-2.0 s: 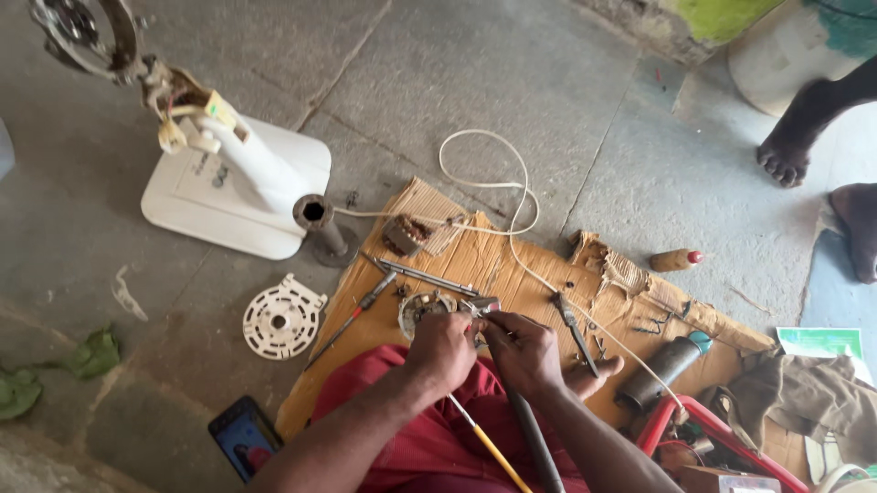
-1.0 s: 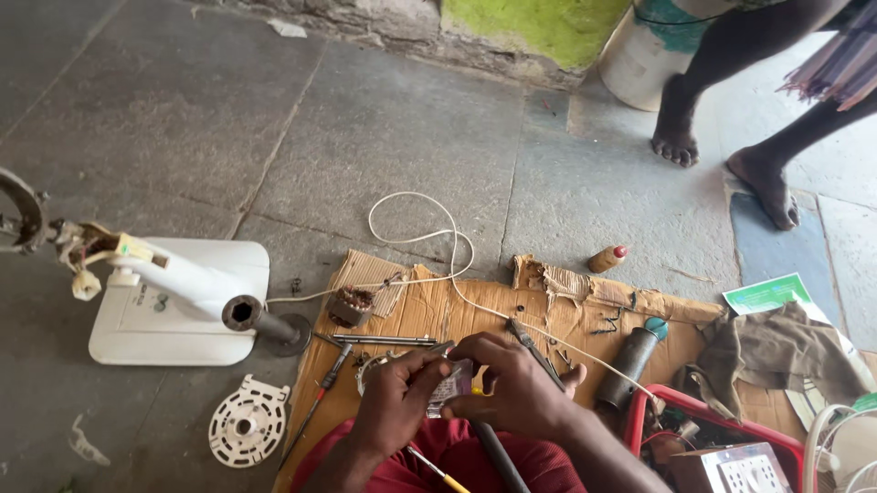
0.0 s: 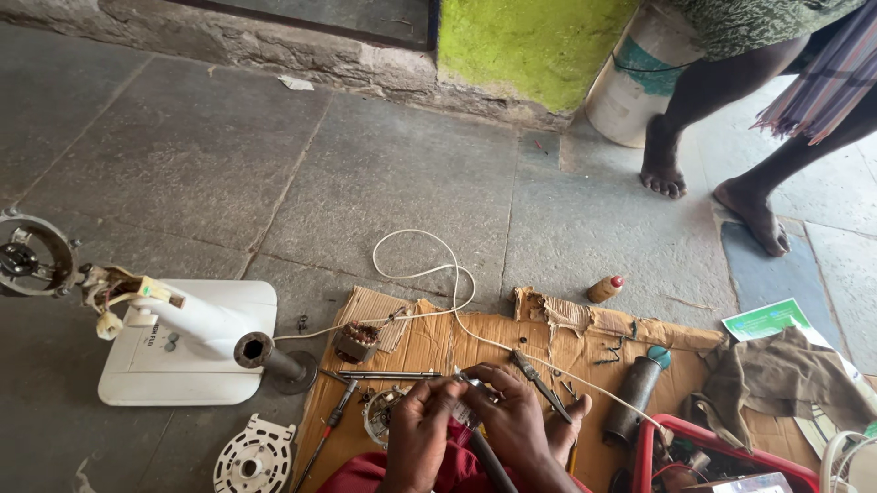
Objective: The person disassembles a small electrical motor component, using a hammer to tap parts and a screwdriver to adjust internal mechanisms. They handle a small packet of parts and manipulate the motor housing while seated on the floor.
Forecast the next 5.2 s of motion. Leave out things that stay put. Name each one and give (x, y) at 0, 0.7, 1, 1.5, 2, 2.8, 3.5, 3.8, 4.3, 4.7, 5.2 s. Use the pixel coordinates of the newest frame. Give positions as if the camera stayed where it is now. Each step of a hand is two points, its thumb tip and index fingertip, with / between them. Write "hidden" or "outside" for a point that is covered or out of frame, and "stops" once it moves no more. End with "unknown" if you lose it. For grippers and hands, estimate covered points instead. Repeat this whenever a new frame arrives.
small clear and pink plastic packet: (463, 390) (463, 432) (460, 416) (467, 443) (466, 447) (444, 427) (440, 417) (436, 446) (433, 416) (428, 413) (427, 398)
left hand: (454, 385)/(463, 384) (452, 436)/(463, 437) (444, 429)/(455, 417) (447, 435)/(455, 436) (450, 448)/(458, 437) (438, 433)/(448, 433) (441, 416)/(437, 425) (436, 435)/(436, 445) (445, 433)/(439, 439) (439, 425)/(434, 440) (430, 406)/(429, 418)
right hand: (464, 389)/(467, 375) (590, 335)/(602, 322) (505, 413)/(506, 407) (484, 433)/(478, 397) (477, 426)/(468, 394) (448, 431)/(443, 421) (447, 418)/(439, 405) (436, 435)/(430, 406) (455, 426)/(455, 407) (454, 429)/(447, 419) (455, 409)/(452, 397)

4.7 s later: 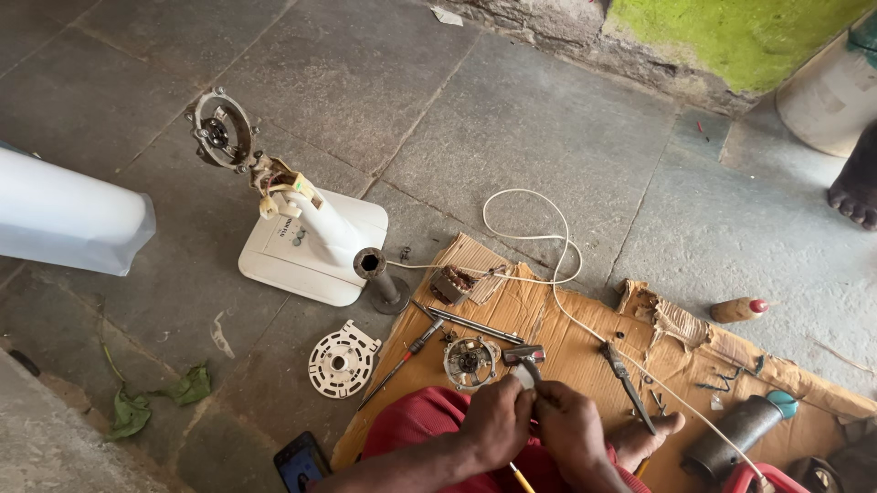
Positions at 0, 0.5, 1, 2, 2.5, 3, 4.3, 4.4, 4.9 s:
small clear and pink plastic packet: (525, 377) (540, 361) (567, 377) (554, 384) (649, 380) (689, 385) stops
round metal motor housing: (470, 363) (470, 363) (470, 363) (470, 363) (470, 363) (470, 363) (485, 380) (484, 379) (504, 390)
green-handled screwdriver with yellow shaft: (522, 479) (522, 479) (522, 479) (522, 479) (522, 479) (522, 479) (522, 479) outside outside
small metal bushing: hidden hidden hidden (572, 413) hidden hidden (588, 390) stops
left hand: (531, 392)/(521, 403) (529, 371)/(523, 381) (548, 387)/(553, 391) (523, 381)/(539, 374) (490, 384)/(495, 383) (428, 377)/(423, 379) (467, 376)/(468, 375) (464, 379)/(468, 379) (482, 391)/(489, 392)
right hand: (539, 401)/(533, 389) (555, 382)/(556, 370) (582, 387)/(580, 376) (579, 422)/(568, 384) (655, 415)/(647, 415) (696, 407)/(701, 409) outside outside outside

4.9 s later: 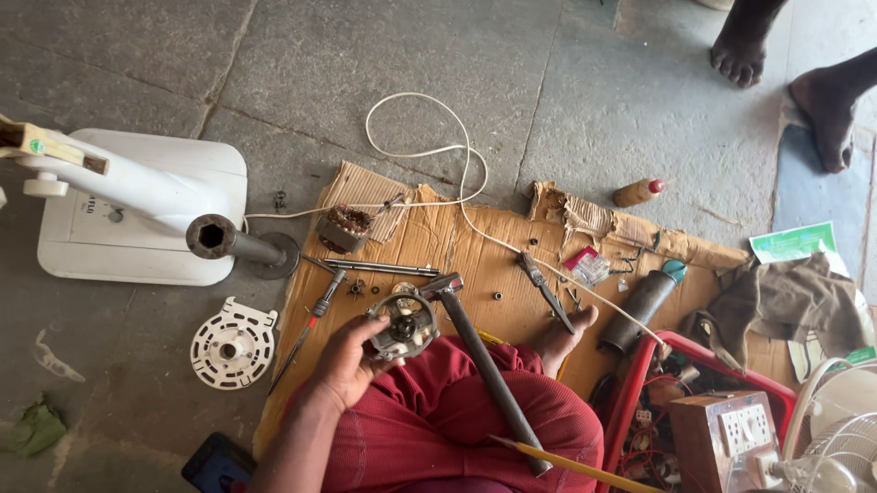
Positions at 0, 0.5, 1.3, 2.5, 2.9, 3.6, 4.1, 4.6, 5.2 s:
round metal motor housing: (401, 326) (390, 313) (411, 342) (403, 346) (413, 349) (415, 353) (412, 346) (417, 345) (420, 344)
green-handled screwdriver with yellow shaft: (603, 475) (727, 361) (572, 336) (524, 328) (503, 336) (513, 307) (515, 266) (511, 257) (519, 259)
left hand: (382, 317)/(391, 314) (405, 330)/(403, 301) (427, 346)/(416, 317) (428, 348)/(423, 321) (430, 351)/(432, 320) (430, 357)/(435, 322) (427, 351)/(433, 328) (428, 351)/(435, 324) (430, 349)/(435, 320)
right hand: (587, 490)/(580, 452) (609, 426)/(622, 371) (626, 342)/(752, 300) (585, 332)/(679, 287) (635, 331)/(619, 309) (574, 239)/(517, 249) (479, 286)/(490, 253) (483, 291)/(488, 253) (485, 293)/(491, 258)

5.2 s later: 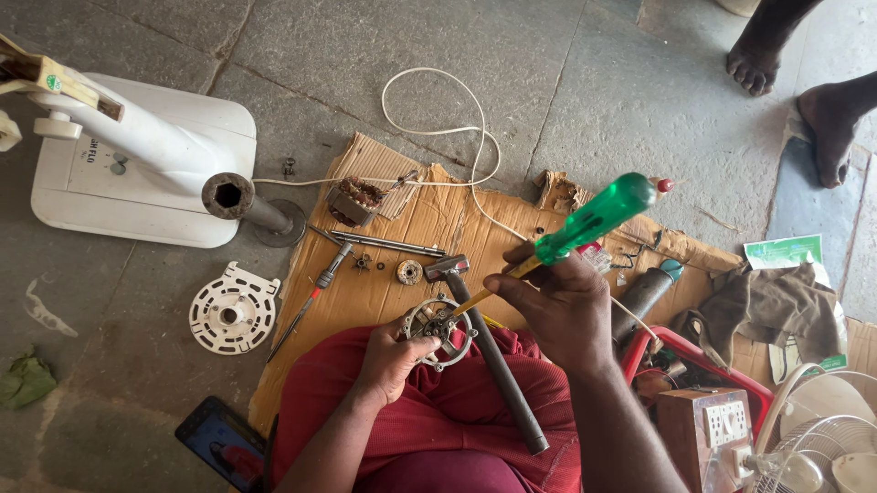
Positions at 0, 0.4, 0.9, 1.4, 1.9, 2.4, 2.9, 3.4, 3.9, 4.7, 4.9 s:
green-handled screwdriver with yellow shaft: (541, 255) (537, 253) (538, 265) (543, 274) (567, 273) (585, 287) (571, 313) (564, 307) (573, 304) (564, 306) (558, 310)
right hand: (502, 286)/(510, 252) (502, 286)/(507, 249) (498, 311)/(502, 276) (500, 304)/(505, 267) (524, 301)/(519, 275) (612, 282)/(658, 202) (599, 324)/(704, 276) (589, 315)/(681, 277) (600, 307)/(687, 274) (592, 312)/(682, 274) (581, 324)/(664, 287)

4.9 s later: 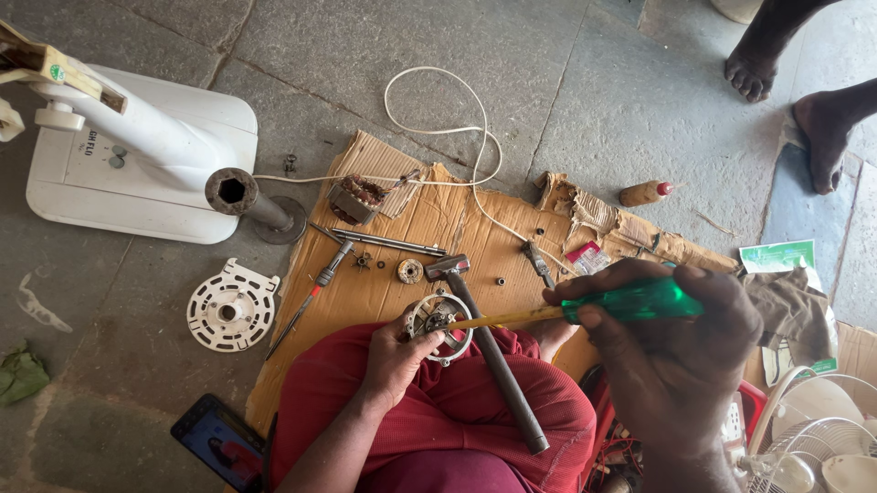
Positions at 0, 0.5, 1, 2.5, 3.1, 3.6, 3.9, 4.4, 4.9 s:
green-handled screwdriver with yellow shaft: (567, 311) (558, 301) (565, 292) (540, 258) (548, 272) (531, 255) (521, 266) (521, 281) (521, 285)
right hand: (589, 325)/(674, 289) (701, 276)/(669, 280) (652, 231)/(597, 225) (501, 290)/(504, 257) (493, 294)/(498, 266) (492, 301)/(499, 263) (493, 304)/(492, 267) (476, 317)/(485, 285) (488, 308)/(493, 270)

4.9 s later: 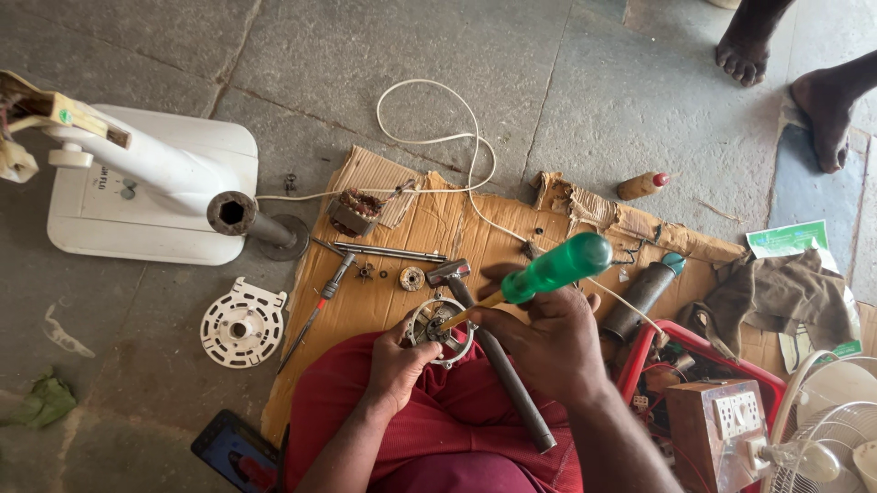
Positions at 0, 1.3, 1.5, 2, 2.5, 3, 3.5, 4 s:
green-handled screwdriver with yellow shaft: (513, 289) (556, 301) (585, 301) (567, 312) (552, 312) (537, 324) (553, 310) (573, 283)
right hand: (481, 314)/(484, 276) (586, 317)/(677, 223) (622, 325)/(744, 248) (600, 336)/(671, 265) (589, 338)/(641, 273) (567, 345)/(597, 283) (592, 334)/(644, 262) (604, 281)/(684, 214)

